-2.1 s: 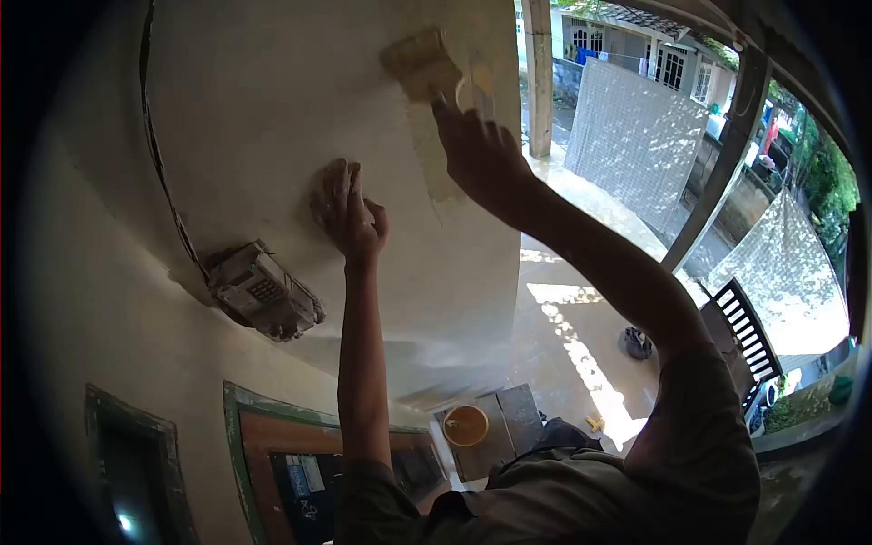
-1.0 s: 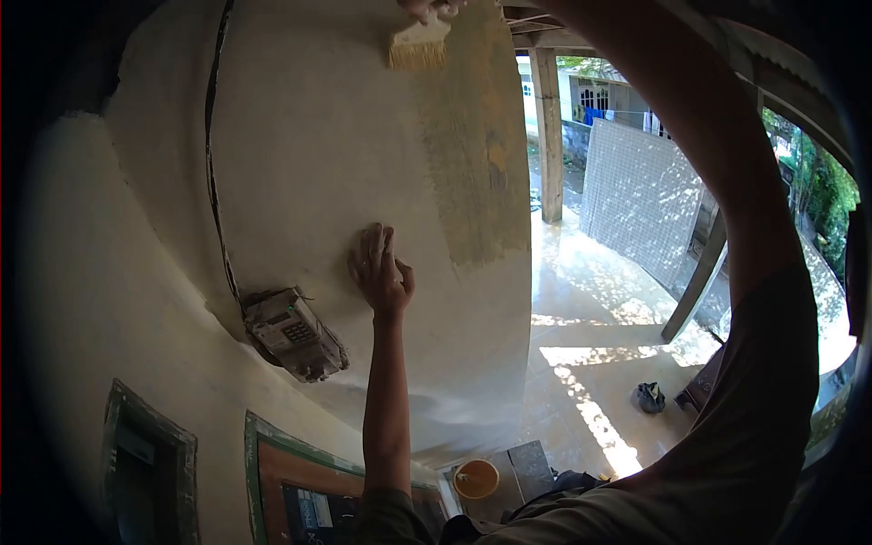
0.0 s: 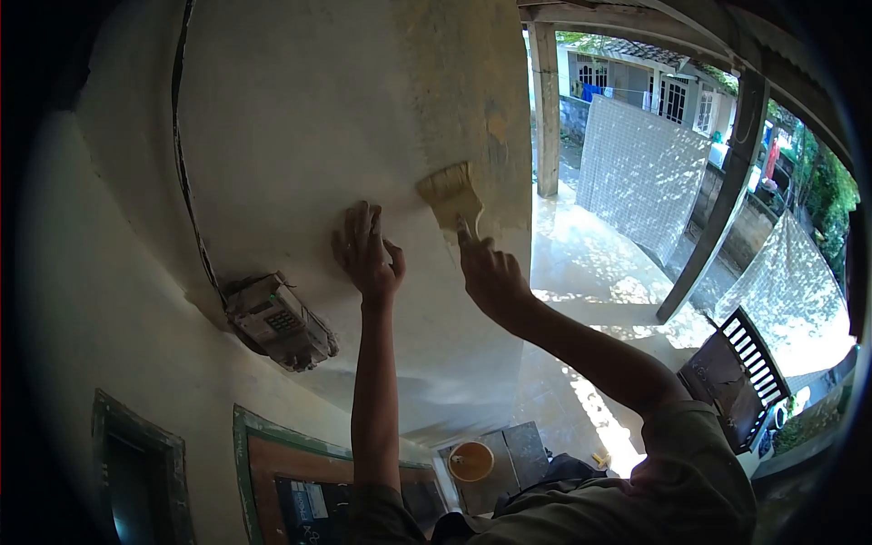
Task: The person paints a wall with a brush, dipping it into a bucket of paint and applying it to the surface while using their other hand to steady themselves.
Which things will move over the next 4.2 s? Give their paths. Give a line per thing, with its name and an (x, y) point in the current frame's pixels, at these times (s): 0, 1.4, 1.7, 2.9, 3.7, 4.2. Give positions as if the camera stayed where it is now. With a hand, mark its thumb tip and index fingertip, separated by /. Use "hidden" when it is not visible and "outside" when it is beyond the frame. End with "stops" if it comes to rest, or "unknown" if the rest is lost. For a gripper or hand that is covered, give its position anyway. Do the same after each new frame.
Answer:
wide flat paintbrush: (454, 202) hidden hidden (470, 244) outside hidden

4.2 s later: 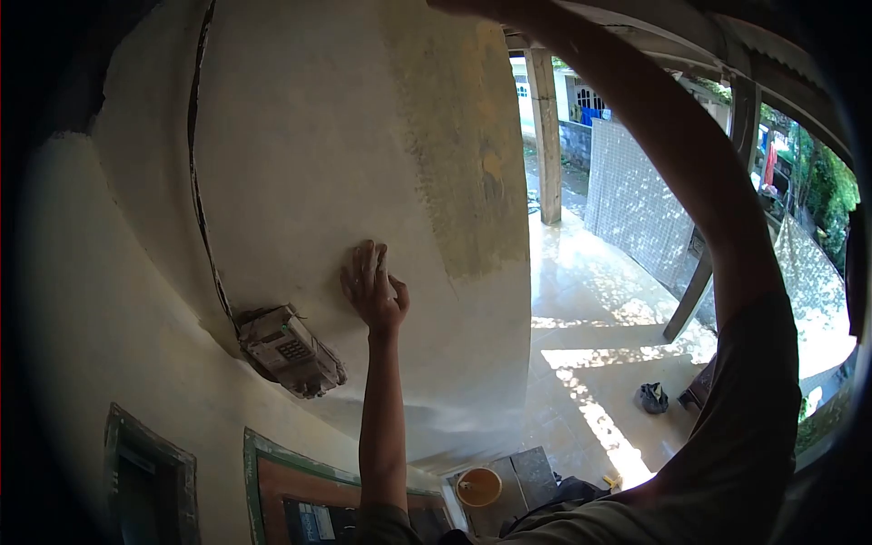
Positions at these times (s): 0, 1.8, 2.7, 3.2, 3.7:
wide flat paintbrush: hidden outside (431, 172) (443, 133) (454, 98)

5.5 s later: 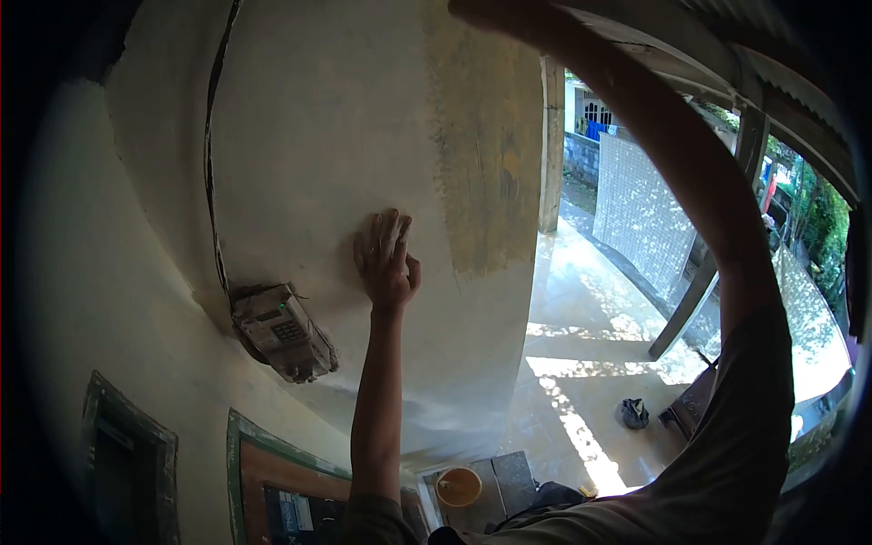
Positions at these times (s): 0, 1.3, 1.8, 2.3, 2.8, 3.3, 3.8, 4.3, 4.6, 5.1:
wide flat paintbrush: hidden (502, 70) (499, 85) (496, 99) (493, 113) (465, 274) (471, 233) (478, 190) (482, 165) (488, 414)
right hand: outside (544, 61)/(546, 59) unknown

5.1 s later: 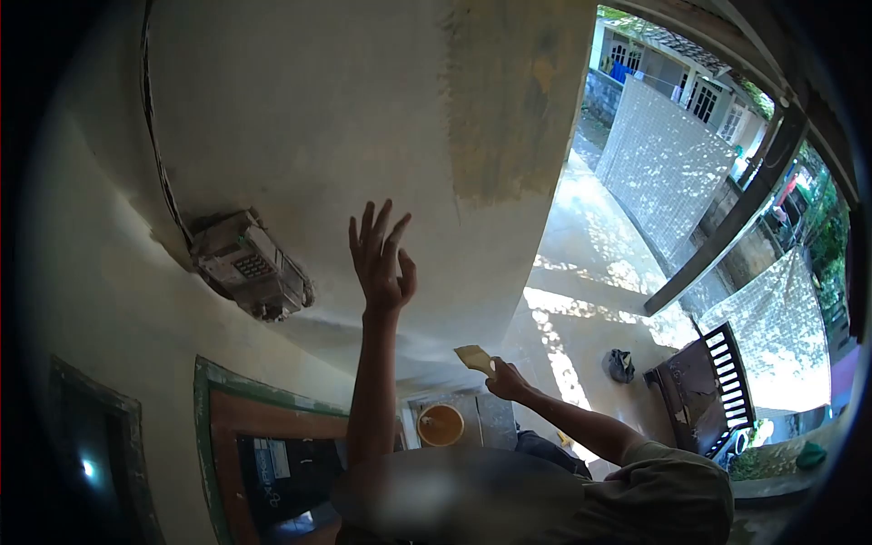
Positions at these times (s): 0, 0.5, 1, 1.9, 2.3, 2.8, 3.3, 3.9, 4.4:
wide flat paintbrush: (478, 360) (460, 410) (451, 419) (440, 416) (440, 416) (446, 414) (460, 421) stops
left hand: (399, 249)/(407, 215) (418, 423)/(410, 417) (440, 454)/(427, 455) (441, 445)/(428, 446) unknown
right hand: (486, 375)/(491, 359) (470, 417)/(481, 418) (461, 422)/(463, 416) (443, 416)/(439, 415) (443, 417)/(439, 416) (455, 415)/(449, 412) (476, 420)/(475, 416) stops

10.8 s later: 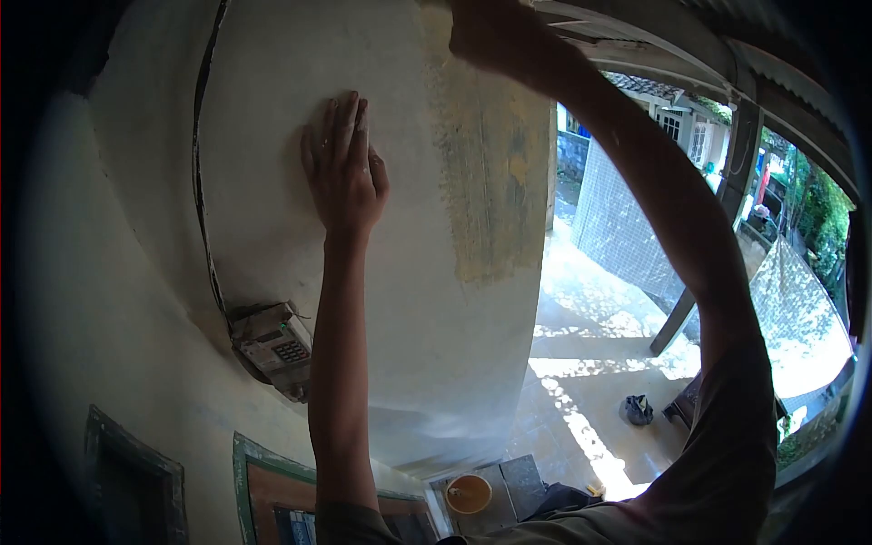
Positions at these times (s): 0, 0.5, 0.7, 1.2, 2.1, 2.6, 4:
wide flat paintbrush: (436, 4) (494, 281) (487, 216) (481, 197) (468, 161) (461, 67) hidden
right hand: (464, 29)/(472, 13) (515, 312)/(508, 289) (514, 208)/(514, 204) unknown

